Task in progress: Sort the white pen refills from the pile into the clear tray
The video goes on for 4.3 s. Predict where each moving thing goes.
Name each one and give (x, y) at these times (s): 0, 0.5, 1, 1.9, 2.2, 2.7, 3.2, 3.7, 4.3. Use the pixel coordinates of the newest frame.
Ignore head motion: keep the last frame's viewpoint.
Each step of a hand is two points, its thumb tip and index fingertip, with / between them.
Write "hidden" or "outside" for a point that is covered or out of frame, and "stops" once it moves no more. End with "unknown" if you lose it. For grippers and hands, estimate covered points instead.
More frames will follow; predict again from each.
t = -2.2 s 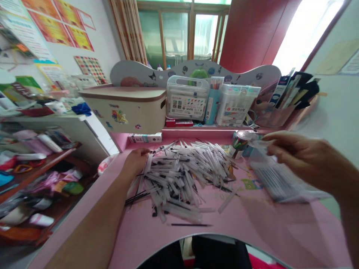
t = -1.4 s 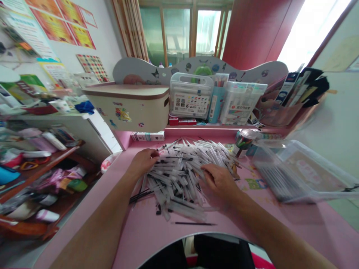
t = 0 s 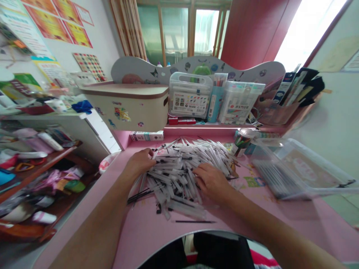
translucent white pen barrel: hidden (160, 145) (162, 145) (159, 144) (167, 154) (167, 153) (168, 154) (195, 170) (188, 166)
left hand: (153, 161)/(153, 157) (162, 152)/(162, 144) (164, 151)/(162, 152) (164, 146)/(164, 145) (178, 155)/(176, 154) (167, 151)/(170, 151) (172, 153)/(174, 151) (191, 170)/(196, 166) (183, 170)/(188, 169)
right hand: (197, 177)/(193, 176) (192, 170)/(189, 174) (149, 193)/(149, 193) (205, 162)/(203, 163) (204, 161)/(203, 163) (208, 160)/(208, 162) (205, 159)/(203, 160) (207, 157)/(199, 153) (200, 170)/(199, 158)

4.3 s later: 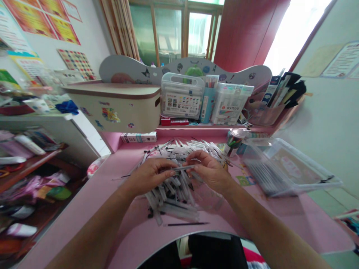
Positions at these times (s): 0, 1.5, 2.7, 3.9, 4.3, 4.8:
translucent white pen barrel: (181, 168) (128, 154) (137, 153) (174, 163) stops
left hand: (175, 173)/(181, 171) (131, 167)/(128, 165) (137, 164)/(138, 161) (167, 169)/(172, 164) stops
right hand: (192, 171)/(191, 160) (160, 182)/(158, 181) (183, 169)/(180, 169) (188, 158)/(188, 156) (189, 153)/(192, 167) (188, 158)/(190, 165)

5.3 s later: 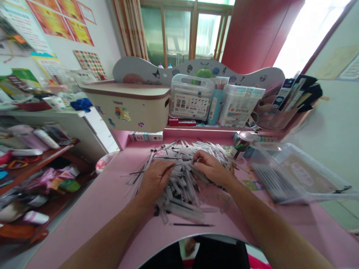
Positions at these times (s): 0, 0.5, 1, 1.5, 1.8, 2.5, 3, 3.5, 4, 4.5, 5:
translucent white pen barrel: (181, 164) (180, 163) (156, 152) (161, 160) (165, 161) (165, 162) (171, 165) (172, 167) (182, 156) (293, 125) (306, 166)
left hand: (173, 168)/(177, 164) (172, 168)/(177, 164) (165, 159)/(163, 156) (167, 159)/(166, 158) (168, 160)/(167, 159) (169, 160)/(168, 160) (173, 162)/(173, 163) (174, 165)/(174, 164) (163, 158)/(165, 153) (141, 171)/(146, 167) (143, 173)/(146, 166)
right hand: (195, 164)/(194, 162) (193, 159)/(198, 170) (184, 176)/(181, 174) (188, 164)/(189, 166) (187, 164)/(192, 164) (187, 167)/(184, 163) (185, 170)/(185, 166) (185, 171)/(186, 168) (197, 161)/(195, 161) (303, 144)/(307, 147) (316, 163)/(313, 165)

